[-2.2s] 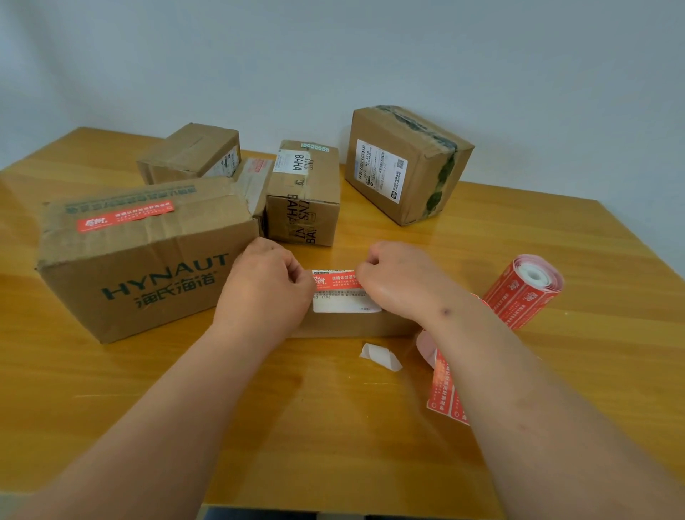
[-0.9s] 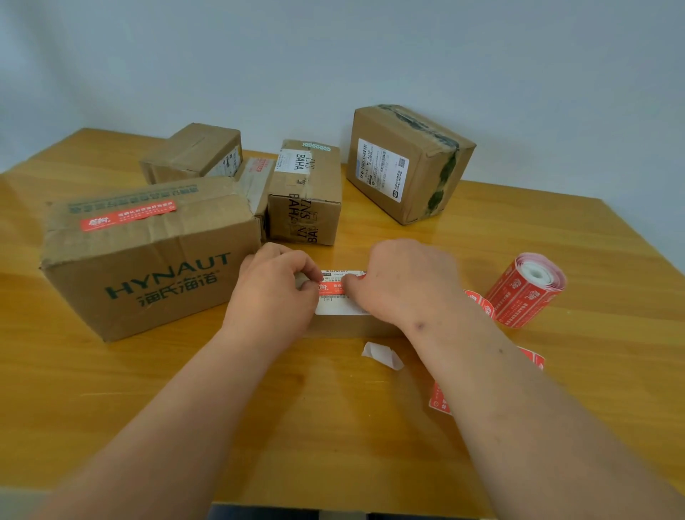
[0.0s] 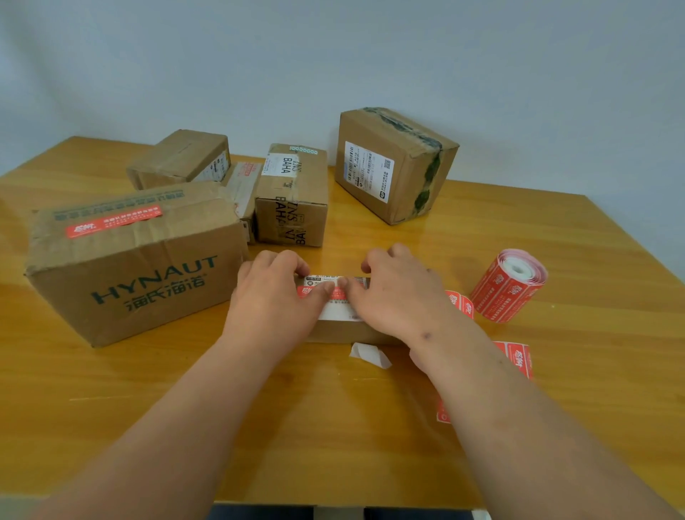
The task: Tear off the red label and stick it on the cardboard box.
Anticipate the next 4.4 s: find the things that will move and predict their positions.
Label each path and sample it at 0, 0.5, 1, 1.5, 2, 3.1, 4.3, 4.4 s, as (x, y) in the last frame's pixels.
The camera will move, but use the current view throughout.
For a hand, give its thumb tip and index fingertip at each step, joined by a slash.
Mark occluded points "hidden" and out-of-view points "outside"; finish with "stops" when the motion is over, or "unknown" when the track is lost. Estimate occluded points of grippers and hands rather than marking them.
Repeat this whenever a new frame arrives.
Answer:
long narrow cardboard box with white shipping label: (336, 315) (336, 315) (336, 315) (305, 326) (213, 295) (176, 291) stops
INS BAHA cardboard box: (292, 195) (292, 195) (292, 195) (292, 195) (292, 195) (323, 217) (354, 262) (354, 262)
sheet of red labels: (487, 359) (487, 359) (487, 359) (487, 359) (487, 359) (487, 359) (466, 368) (468, 370)
red label: (330, 293) (329, 295) (324, 298) (305, 303) (211, 279) (164, 275) stops
left hand: (330, 275)/(307, 264) (288, 271)/(302, 266) (295, 282)/(304, 268) (284, 289)/(282, 271) (228, 292)/(213, 260) (317, 242)/(312, 213) (464, 344)/(462, 345) (466, 338)/(459, 358)
right hand: (342, 272)/(362, 263) (349, 274)/(351, 275) (339, 286)/(346, 277) (325, 352)/(313, 273) (235, 316)/(242, 249) (328, 236)/(338, 219) (471, 337)/(482, 354) (473, 338)/(485, 350)

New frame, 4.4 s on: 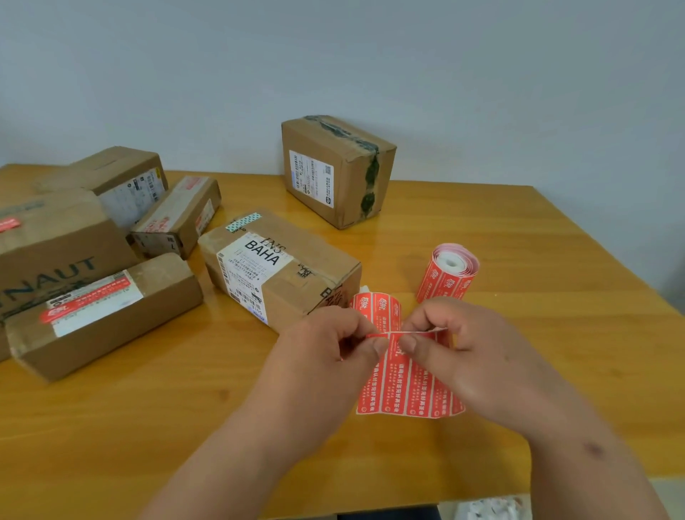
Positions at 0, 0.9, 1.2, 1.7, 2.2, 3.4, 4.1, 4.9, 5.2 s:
sheet of red labels: (404, 367) (384, 376) (380, 379) (383, 377) (382, 376) (381, 365) (383, 358) (392, 360) (393, 361)
red label: (371, 375) (349, 388) (344, 389) (344, 381) (345, 375) (345, 356) (346, 333) (348, 314) (340, 301)
left hand: (385, 336)/(379, 356) (370, 327)/(367, 363) (368, 325)/(360, 360) (370, 320)/(363, 356) (368, 310)/(368, 345) (368, 314)/(350, 268) (357, 312)/(339, 266) (353, 311)/(320, 250) (345, 302)/(306, 238)
right hand: (392, 335)/(404, 346) (363, 350)/(395, 363) (361, 347)/(391, 361) (358, 353)/(383, 354) (358, 359)/(382, 352) (355, 350)/(377, 349) (350, 341)/(368, 308) (359, 334)/(378, 295) (369, 323)/(390, 293)

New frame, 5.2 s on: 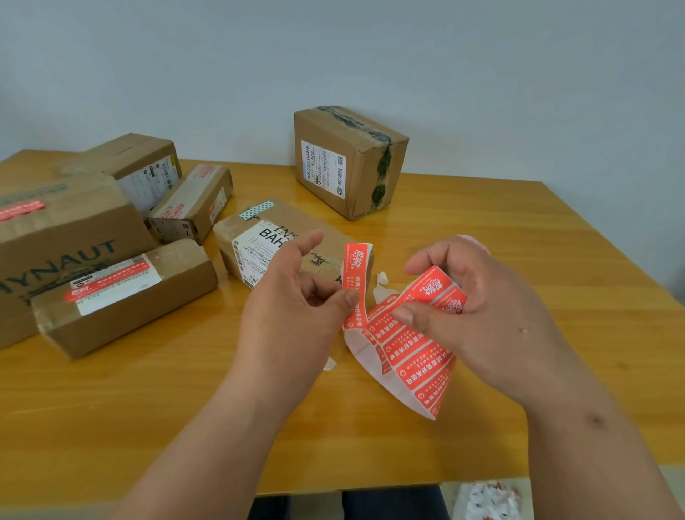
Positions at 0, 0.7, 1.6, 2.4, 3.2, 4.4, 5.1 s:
sheet of red labels: (409, 343) (398, 339) (383, 342) stops
red label: (356, 285) (360, 294) (368, 300) (363, 308) (328, 258) (323, 268) (285, 242)
white strip of backing paper: hidden hidden hidden hidden (391, 261) hidden (446, 306)
left hand: (362, 286)/(324, 224) (367, 294)/(343, 242) (377, 282)/(385, 283) (371, 279)/(381, 291) (298, 249)/(315, 267) (300, 256)/(312, 246) (263, 218)/(266, 222)
right hand: (387, 306)/(408, 277) (406, 243)/(402, 234) (381, 260)/(378, 292) (370, 262)/(373, 299) (413, 253)/(417, 285) (351, 255)/(348, 250) (306, 236)/(299, 240)

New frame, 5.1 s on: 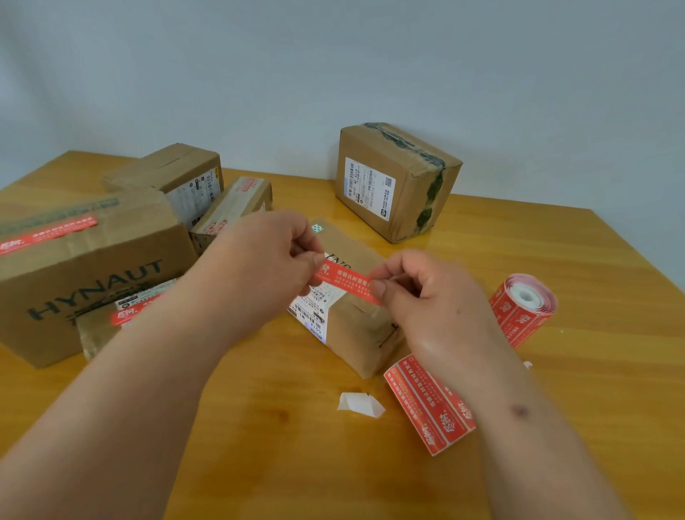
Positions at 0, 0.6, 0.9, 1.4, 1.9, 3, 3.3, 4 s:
INS BAHA cardboard box: (345, 300) (332, 297) (343, 304) (365, 313) stops
red label: (347, 281) (340, 259) (337, 259) (350, 257) (356, 261) (377, 283) stops
left hand: (323, 252)/(327, 258) (328, 230)/(328, 238) (313, 239)/(314, 246) (332, 250)/(326, 252) (336, 247)/(335, 249) (359, 265)/(362, 245) (357, 264)/(357, 248) (353, 264)/(352, 255)
right hand: (370, 276)/(364, 282) (355, 256)/(347, 263) (363, 244)/(353, 244) (382, 237)/(365, 233) (387, 237)/(370, 236) (407, 262)/(400, 261) (405, 262)/(399, 261) (394, 264)/(401, 261)

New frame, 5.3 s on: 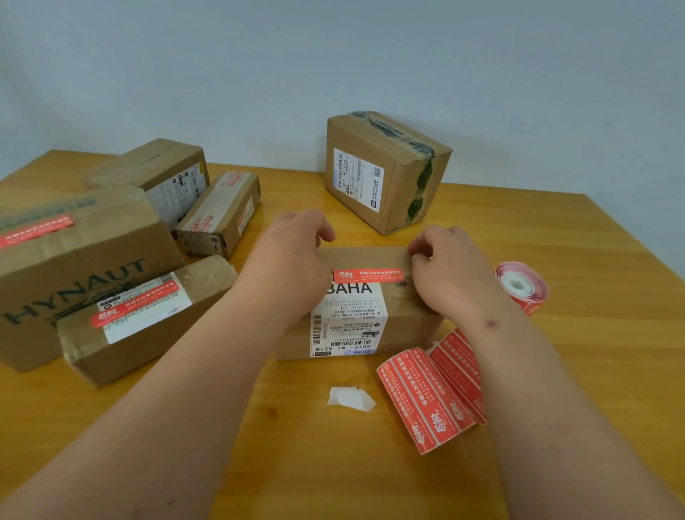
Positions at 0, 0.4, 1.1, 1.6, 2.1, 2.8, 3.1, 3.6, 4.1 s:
INS BAHA cardboard box: (359, 305) (357, 303) (342, 257) (339, 257) (335, 269) (330, 280) stops
sheet of red labels: (439, 390) (439, 390) (439, 390) (439, 390) (439, 390) (449, 386) (438, 361) (451, 320) (452, 336)
red label: (368, 276) (368, 275) (353, 207) hidden hidden hidden hidden hidden hidden
left hand: (308, 254)/(330, 228) (345, 276)/(352, 263) (296, 255)/(278, 206) (258, 191)/(248, 213) (326, 250)/(300, 209) (403, 379)/(421, 376) (385, 344)/(400, 352) (403, 322)/(404, 325) (418, 260)/(400, 226)
right hand: (414, 247)/(407, 241) (406, 257)/(405, 248) (418, 237)/(435, 203) (410, 220)/(417, 220) (441, 245)/(439, 235) (460, 320)/(434, 304) (464, 295)/(437, 304) (507, 251)/(436, 279) (446, 286)/(431, 305)

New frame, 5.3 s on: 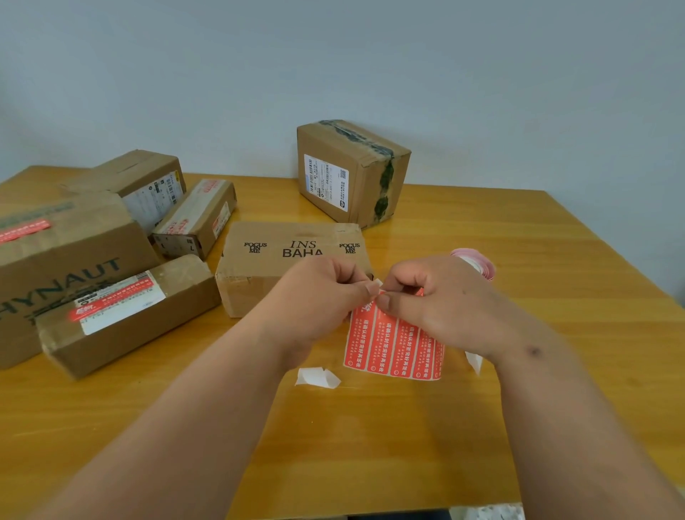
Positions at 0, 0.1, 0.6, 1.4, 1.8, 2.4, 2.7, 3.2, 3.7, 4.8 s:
sheet of red labels: (395, 337) (396, 338) (394, 341) (390, 327) (389, 324) (392, 325) (393, 320) (394, 320) (396, 319) (412, 317)
red label: (359, 337) (359, 338) (358, 341) (354, 326) (355, 323) (359, 317) (360, 314) (363, 304) (362, 299) (350, 265)
left hand: (378, 282)/(363, 305) (376, 283)/(368, 304) (375, 287)/(367, 307) (375, 280)/(370, 306) (367, 278)/(367, 305) (375, 291)/(372, 269) (372, 289)/(366, 262) (375, 297)/(359, 254) (369, 291)/(353, 249) (350, 268)/(308, 222)
right hand: (372, 294)/(388, 309) (372, 296)/(388, 310) (370, 299)/(383, 312) (368, 307)/(381, 309) (367, 306)/(388, 311) (371, 314)/(387, 288) (372, 309)/(384, 284) (367, 312)/(381, 262) (374, 308)/(389, 266) (387, 293)/(401, 253)

